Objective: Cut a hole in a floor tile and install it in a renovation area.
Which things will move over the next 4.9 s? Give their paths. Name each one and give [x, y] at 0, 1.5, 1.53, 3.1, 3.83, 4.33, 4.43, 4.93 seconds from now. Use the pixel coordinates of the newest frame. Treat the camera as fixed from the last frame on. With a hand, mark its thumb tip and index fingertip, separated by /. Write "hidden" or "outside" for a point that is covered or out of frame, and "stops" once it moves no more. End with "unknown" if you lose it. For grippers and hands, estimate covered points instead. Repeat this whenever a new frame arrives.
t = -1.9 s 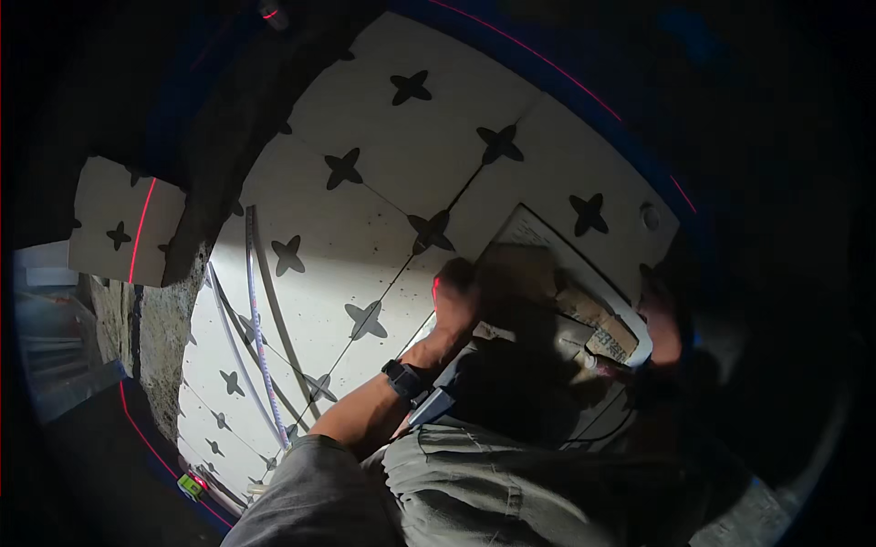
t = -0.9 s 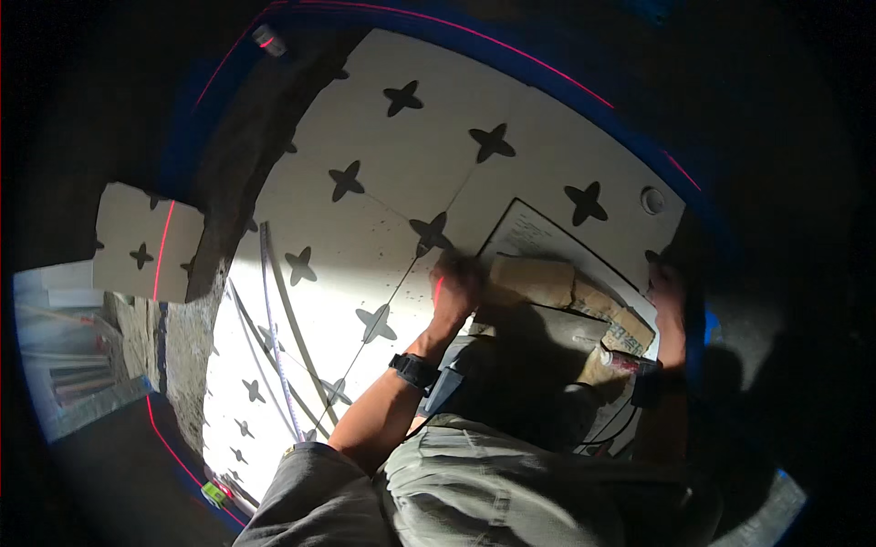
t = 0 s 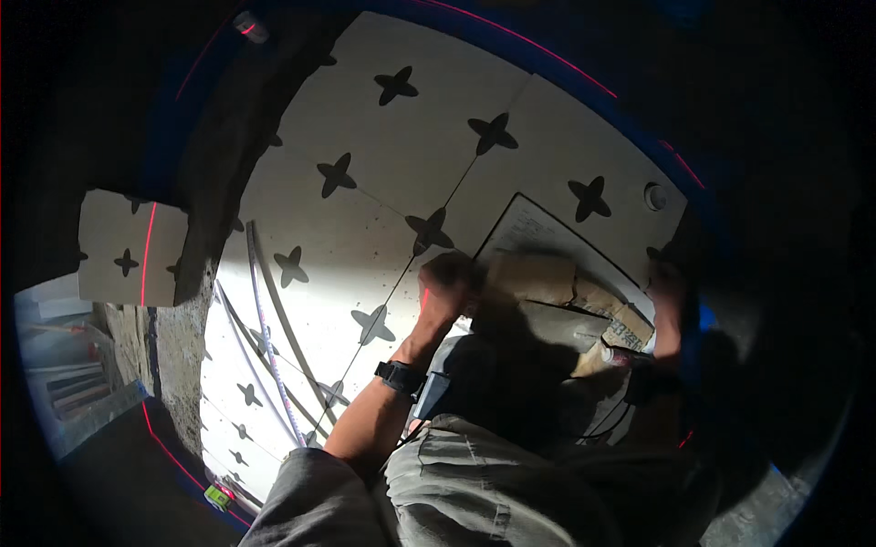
white star-patterned tile with round hole: [582, 178] [589, 168] [588, 166] [577, 135] stops
left hand: [475, 272]/[471, 271] [554, 174]/[516, 130] [556, 171]/[517, 127] [287, 346]/[283, 340] [561, 248]/[551, 233] [524, 334]/[529, 317] [471, 309]/[481, 283] [281, 417]/[283, 422]
right hand: [649, 262]/[646, 267] [653, 227]/[660, 241] [648, 217]/[656, 233] [608, 393]/[612, 370] [511, 534]/[511, 536] [491, 513]/[485, 511] [539, 474]/[533, 477] [535, 422]/[539, 429]

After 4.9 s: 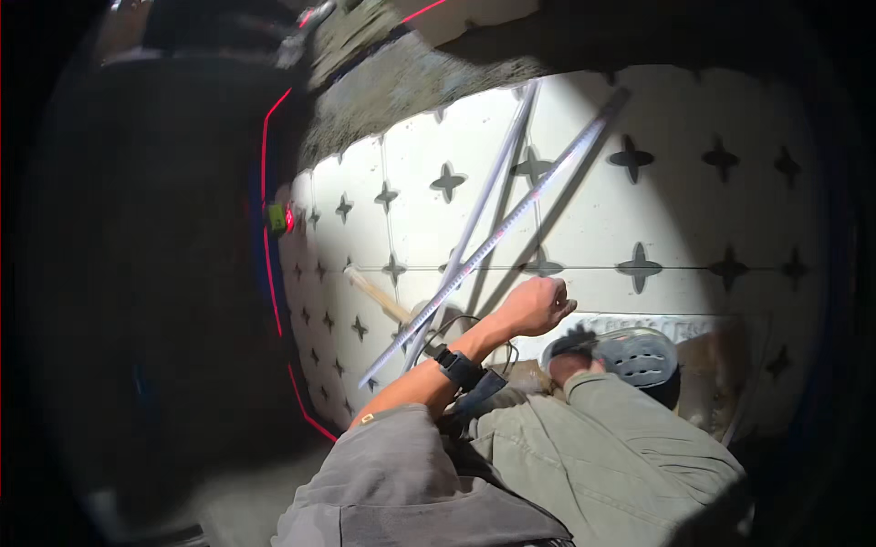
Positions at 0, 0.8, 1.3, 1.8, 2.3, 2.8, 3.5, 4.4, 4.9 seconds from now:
round-headed mallet with wooden handle: [427, 332] [427, 332] [427, 332] [426, 332] [663, 293] [791, 333] [805, 333] stops
pair of long white trim strips: [472, 250] [470, 242] [358, 308] [446, 222] stops
left hand: [572, 305]/[554, 304] [428, 358]/[415, 359] [380, 402]/[357, 408] [430, 354]/[427, 353] [736, 381]/[743, 359] [791, 285]/[805, 245] [781, 293]/[802, 260] [775, 326]/[796, 292] [759, 323]/[773, 291]
right hand: [635, 436]/[632, 442] [630, 407]/[624, 413] [644, 387]/[640, 391] [692, 427]/[685, 430] [763, 425]/[775, 413] [766, 398]/[774, 395] [783, 378]/[802, 382] [777, 368]/[801, 365] [775, 378]/[790, 370]

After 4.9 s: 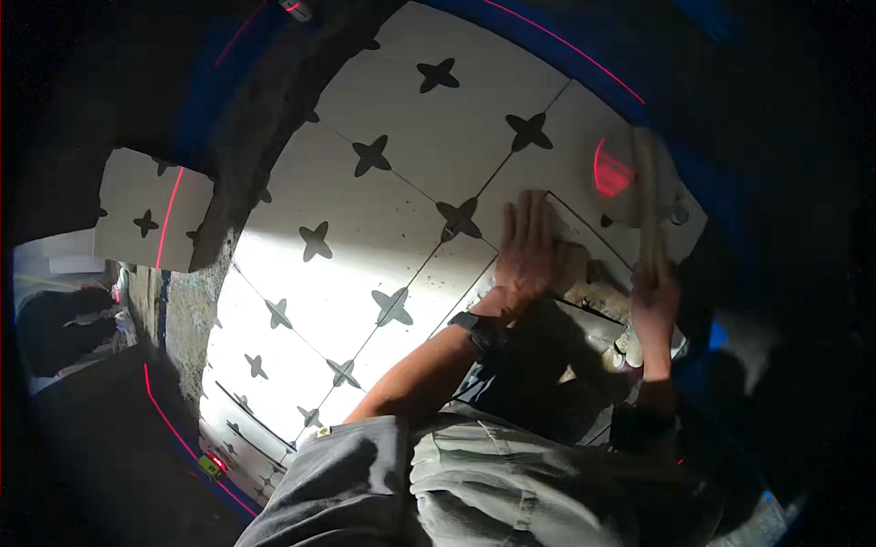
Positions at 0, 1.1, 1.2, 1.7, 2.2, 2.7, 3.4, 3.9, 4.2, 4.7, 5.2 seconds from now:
round-headed mallet with wooden handle: [637, 176] [610, 177] [620, 167] [621, 160] [625, 153] [641, 155] [676, 187] [676, 188] [679, 186] [697, 194] [740, 251]
left hand: [564, 245]/[546, 203] [527, 210]/[514, 176] [529, 209]/[516, 176] [538, 196]/[525, 164] [546, 200]/[535, 166] [551, 197]/[538, 165] [602, 199]/[598, 166] [601, 203]/[604, 173] [608, 199]/[611, 168] [611, 212]/[620, 179] [647, 247]/[659, 221]
right hand: [641, 265]/[656, 234] [625, 253]/[631, 232] [628, 249]/[642, 218] [637, 236]/[648, 207] [638, 231]/[650, 196] [646, 235]/[661, 202] [663, 256]/[685, 219] [664, 251]/[684, 224] [664, 252]/[692, 222] [695, 287]/[706, 265] [730, 307]/[711, 321]

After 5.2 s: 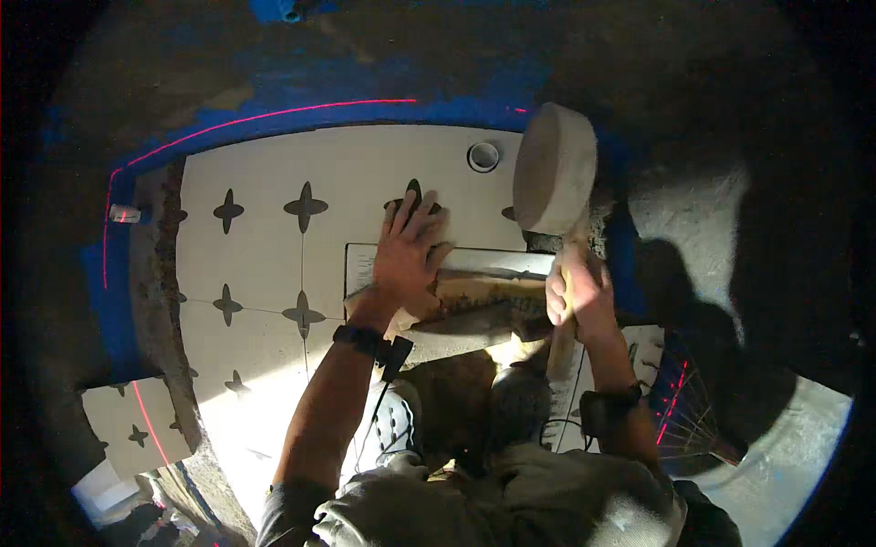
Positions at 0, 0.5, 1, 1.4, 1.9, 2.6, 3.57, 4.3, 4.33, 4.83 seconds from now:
round-headed mallet with wooden handle: [554, 170] [525, 179] [548, 196] [464, 226] [332, 230] [346, 220] [376, 216] [371, 208] [369, 210] [377, 217]
left hand: [448, 250]/[445, 216] [439, 247]/[437, 217] [447, 262]/[443, 230] [374, 308]/[348, 281] [354, 349]/[326, 324] [343, 373]/[322, 343] [349, 359]/[332, 334] [350, 366]/[333, 338] stops
right hand: [574, 245]/[560, 276] [547, 240]/[540, 264] [580, 269]/[553, 283] [512, 303]/[504, 293] [385, 277]/[374, 243] [401, 279]/[398, 237] [437, 281]/[428, 238] [430, 278]/[420, 234] [428, 279]/[417, 234] [433, 284]/[426, 241]

